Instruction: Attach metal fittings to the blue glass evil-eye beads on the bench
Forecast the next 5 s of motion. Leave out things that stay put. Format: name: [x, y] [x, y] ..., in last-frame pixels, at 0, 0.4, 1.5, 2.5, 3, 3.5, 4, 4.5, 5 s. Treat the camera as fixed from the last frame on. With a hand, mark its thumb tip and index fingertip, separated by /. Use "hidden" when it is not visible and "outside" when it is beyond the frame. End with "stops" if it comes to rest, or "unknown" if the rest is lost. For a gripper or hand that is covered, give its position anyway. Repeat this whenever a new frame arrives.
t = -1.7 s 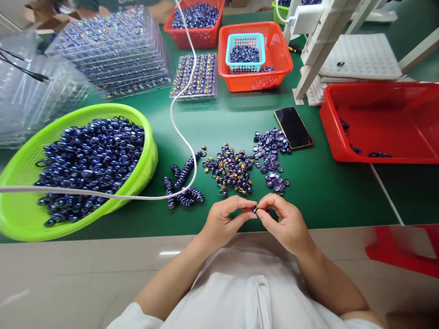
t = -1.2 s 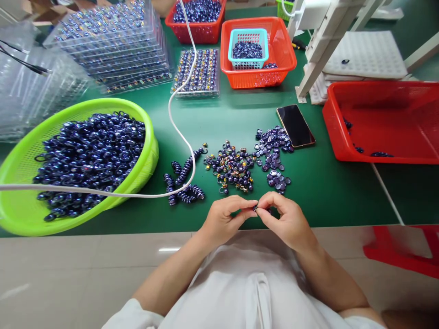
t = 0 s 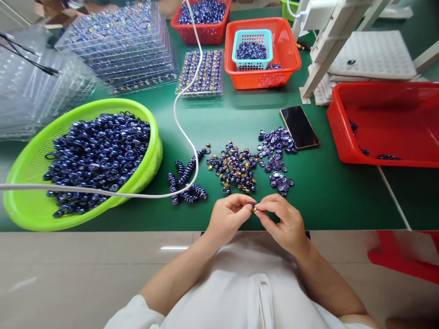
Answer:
blue bead with gold fitting: [254, 208] [257, 206] [262, 222] [276, 203] [256, 218] [261, 217] [261, 214] [261, 213] [265, 213]
left hand: [255, 206]/[255, 205] [258, 203]/[258, 199] [257, 207]/[258, 205] [260, 201]/[259, 196] [257, 202]/[258, 195] [259, 210]/[262, 203] stops
right hand: [260, 212]/[257, 210] [261, 209]/[260, 209] [269, 210]/[260, 203] [270, 205]/[275, 202] [266, 218]/[256, 217] [268, 215]/[265, 212] [268, 213]/[264, 211] [268, 213]/[265, 210] [270, 207]/[267, 203]

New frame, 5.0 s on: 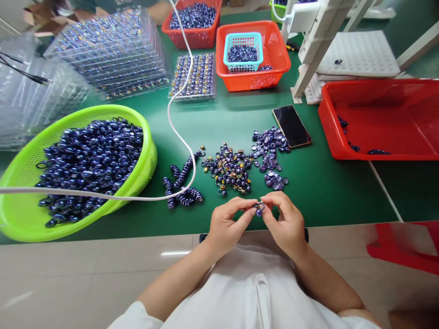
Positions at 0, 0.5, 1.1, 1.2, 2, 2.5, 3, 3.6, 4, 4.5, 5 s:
blue bead with gold fitting: [259, 212] [259, 214] [261, 214] [259, 213] [260, 223] [251, 212] [253, 216] [259, 218] [256, 220] [255, 221] [254, 223]
blue disc cap: hidden hidden [278, 188] [277, 188] [262, 213] [255, 207] [256, 208] [257, 209] [257, 211] stops
left hand: [255, 211]/[259, 205] [257, 212]/[260, 208] [258, 209]/[260, 206] [257, 208]/[259, 205] [256, 218]/[261, 212] [254, 209]/[252, 202] [254, 211]/[256, 205] [254, 214]/[259, 209] [252, 215]/[260, 211] [258, 222]/[258, 213] [255, 211]/[254, 213]
right hand: [264, 207]/[262, 203] [264, 208]/[261, 210] [282, 192]/[279, 187] [278, 191]/[275, 186] [264, 211]/[264, 209] [260, 212]/[259, 207] [261, 210]/[259, 208] [260, 212]/[255, 203] [257, 212]/[251, 207] [262, 214]/[254, 209] [258, 218]/[253, 209]

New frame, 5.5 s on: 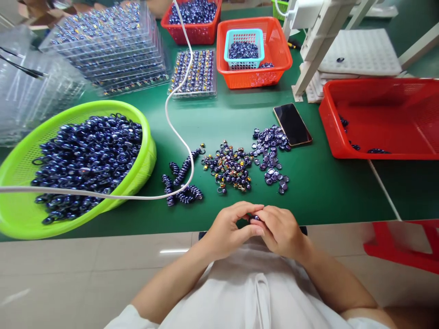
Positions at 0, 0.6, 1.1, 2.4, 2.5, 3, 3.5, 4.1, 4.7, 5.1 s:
blue bead with gold fitting: [254, 218] [232, 217] hidden hidden hidden hidden hidden hidden hidden hidden
blue disc cap: [257, 218] [234, 216] hidden hidden hidden hidden hidden hidden hidden hidden
blue bead with gold fitting: hidden hidden hidden [256, 205] [257, 206] [256, 219] [252, 214] [250, 217] [251, 214] [250, 211]
dark blue ring: hidden hidden hidden hidden hidden hidden hidden hidden [213, 193] [248, 199]
left hand: [265, 231]/[265, 210] [242, 228]/[241, 204] unknown
right hand: [258, 223]/[253, 219] [241, 222]/[229, 214] [252, 186]/[247, 181] [258, 207]/[259, 205] [258, 208]/[260, 206] [257, 224]/[254, 221] [261, 215]/[254, 214] [257, 217]/[254, 219] [257, 216]/[253, 217] [256, 214]/[251, 213]

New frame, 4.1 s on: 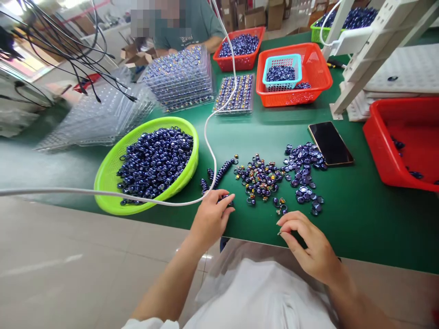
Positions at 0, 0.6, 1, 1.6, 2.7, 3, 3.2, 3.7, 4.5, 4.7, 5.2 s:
blue bead with gold fitting: [280, 232] [280, 230] [280, 226] [289, 226] [289, 241] [290, 242] [289, 234] [285, 226] [286, 224] stops
dark blue ring: hidden [244, 202] [278, 214] [285, 223] hidden hidden hidden [281, 221] [284, 220] [284, 219] hidden
left hand: [232, 206]/[237, 199] [245, 204]/[249, 202] [280, 216]/[286, 207] [288, 229]/[287, 221] [284, 231]/[288, 228] [283, 231]/[291, 228] [284, 227]/[289, 221] [284, 220]/[282, 218] [287, 221]/[286, 216] [288, 223]/[286, 218] [283, 218]/[285, 215]
right hand: [287, 234]/[284, 235] [286, 233]/[283, 234] [286, 231]/[282, 229] [293, 225]/[294, 230] [285, 227]/[289, 234] [283, 225]/[291, 231] [285, 221]/[289, 226] [292, 228]/[289, 223] [290, 222]/[289, 223] [289, 222]/[289, 225] [290, 228]/[284, 225]

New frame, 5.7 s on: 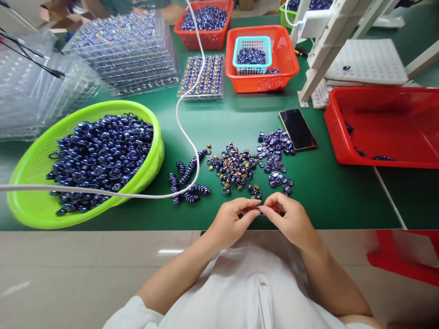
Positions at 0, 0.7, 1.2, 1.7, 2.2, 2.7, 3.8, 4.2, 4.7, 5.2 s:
blue bead with gold fitting: [260, 210] [259, 210] [260, 213] [257, 214] [260, 215] [262, 217] [251, 205] [258, 210] [257, 211] [263, 214]
dark blue ring: hidden [259, 207] [264, 213] [262, 211] [263, 211] [264, 211] [252, 199] [260, 204] [258, 206] [263, 207]
blue disc cap: hidden hidden hidden hidden hidden hidden [280, 195] [262, 204] [259, 202] [261, 205]
left hand: [259, 212]/[264, 205] [260, 207]/[261, 206] [258, 207]/[260, 203] [257, 211]/[263, 206] [257, 213]/[263, 208] [258, 214]/[264, 212] [253, 201]/[253, 197] [260, 205]/[259, 200] [255, 206]/[259, 201] [257, 213]/[266, 205]
right hand: [262, 207]/[265, 210] [264, 220]/[254, 220] [269, 215]/[267, 214] [267, 213]/[264, 211] [267, 211]/[264, 210] [265, 210]/[263, 213] [284, 200]/[279, 196] [265, 209]/[263, 203] stops

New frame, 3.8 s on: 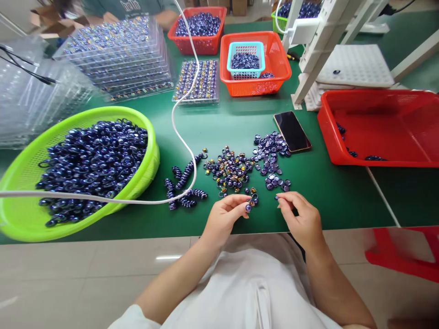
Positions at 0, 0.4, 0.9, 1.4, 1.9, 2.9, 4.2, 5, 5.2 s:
blue bead with gold fitting: [248, 208] [255, 213] [254, 215] [260, 217] [259, 221] [258, 223] hidden hidden hidden
dark blue ring: [249, 203] [257, 207] [255, 209] [260, 210] [259, 214] [260, 216] hidden hidden hidden
blue disc cap: [277, 197] [259, 207] [256, 205] [258, 209] [258, 212] [262, 213] hidden hidden hidden
left hand: [250, 204]/[250, 200] [257, 209]/[256, 204] [252, 210]/[255, 204] [254, 217]/[263, 208] [253, 216]/[262, 211] [259, 219]/[256, 209] [121, 168]/[97, 154] [254, 214]/[256, 207] [256, 217]/[256, 212]
right hand: [281, 202]/[276, 198] [262, 212]/[260, 206] [260, 211]/[258, 207] [261, 211]/[258, 206] [259, 213]/[254, 208] [261, 217]/[255, 212] [267, 197]/[261, 192] [260, 208]/[261, 210] [263, 210]/[263, 210]

